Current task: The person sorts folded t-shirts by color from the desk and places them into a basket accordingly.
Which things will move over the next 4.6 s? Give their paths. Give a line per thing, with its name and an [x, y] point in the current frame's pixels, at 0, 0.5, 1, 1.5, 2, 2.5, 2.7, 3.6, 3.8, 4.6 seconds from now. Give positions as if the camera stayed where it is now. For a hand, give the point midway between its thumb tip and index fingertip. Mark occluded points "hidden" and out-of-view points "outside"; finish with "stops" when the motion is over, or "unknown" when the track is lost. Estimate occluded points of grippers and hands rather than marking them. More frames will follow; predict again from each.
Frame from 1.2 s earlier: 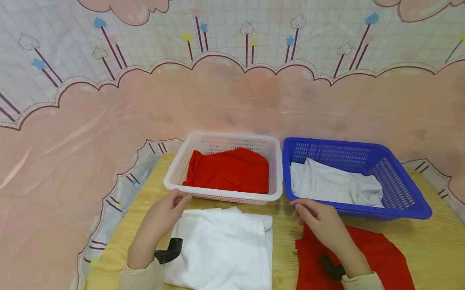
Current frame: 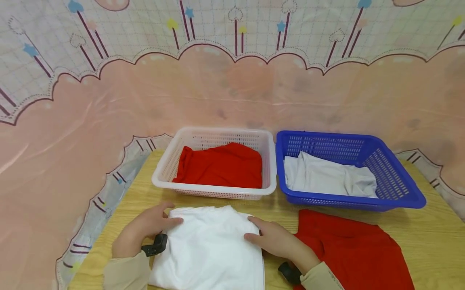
folded white t-shirt: [209, 249] [206, 248] [207, 246] [212, 242] [221, 239] [233, 229] [241, 219] [276, 192] [281, 187] [301, 179]
left hand: [174, 214] [174, 216] [175, 216] [177, 210] [183, 204] [189, 198] [193, 192] [227, 164] [234, 160] [263, 161]
right hand: [241, 226] [229, 224] [228, 219] [232, 214] [240, 208] [255, 199] [263, 193] [306, 169] [312, 165] [326, 161]

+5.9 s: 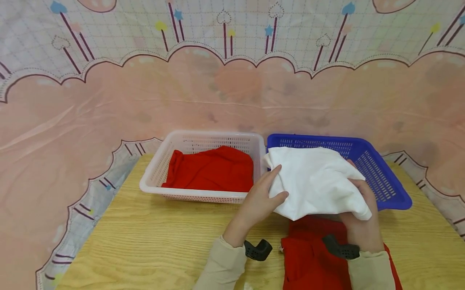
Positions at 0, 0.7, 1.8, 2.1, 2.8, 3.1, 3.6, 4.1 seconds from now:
folded white t-shirt: [315, 181] [317, 183] [319, 177] [320, 176] [322, 169] stops
left hand: [279, 177] [278, 178] [277, 177] [280, 175] [286, 167] [287, 168] [291, 169] [294, 169]

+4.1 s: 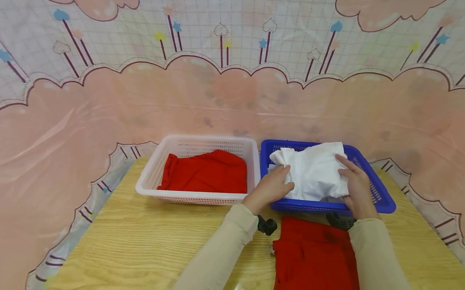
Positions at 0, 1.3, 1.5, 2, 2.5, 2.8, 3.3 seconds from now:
left hand: [286, 173] [295, 185] [295, 188] [299, 192] [297, 204] [291, 210] [280, 226]
right hand: [331, 160] [340, 162] [344, 163] [351, 165] stops

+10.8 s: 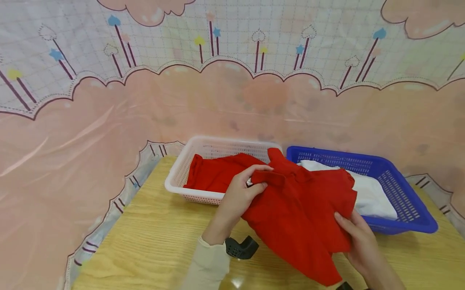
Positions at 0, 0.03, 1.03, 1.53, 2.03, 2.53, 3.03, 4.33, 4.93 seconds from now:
folded red t-shirt: [304, 213] [301, 210] [266, 173] [254, 169] [247, 170] [247, 173] [239, 174] [240, 177] [239, 178]
left hand: [266, 176] [264, 175] [224, 152] [217, 151] [214, 152] [218, 154] [211, 154] [219, 160] [218, 158]

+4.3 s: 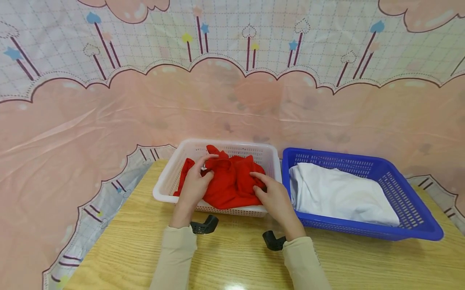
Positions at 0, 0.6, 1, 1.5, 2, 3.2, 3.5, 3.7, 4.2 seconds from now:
right hand: [247, 179] [244, 179] [245, 180] [244, 182] [248, 187] [246, 194] [244, 194] [243, 193] [243, 188]

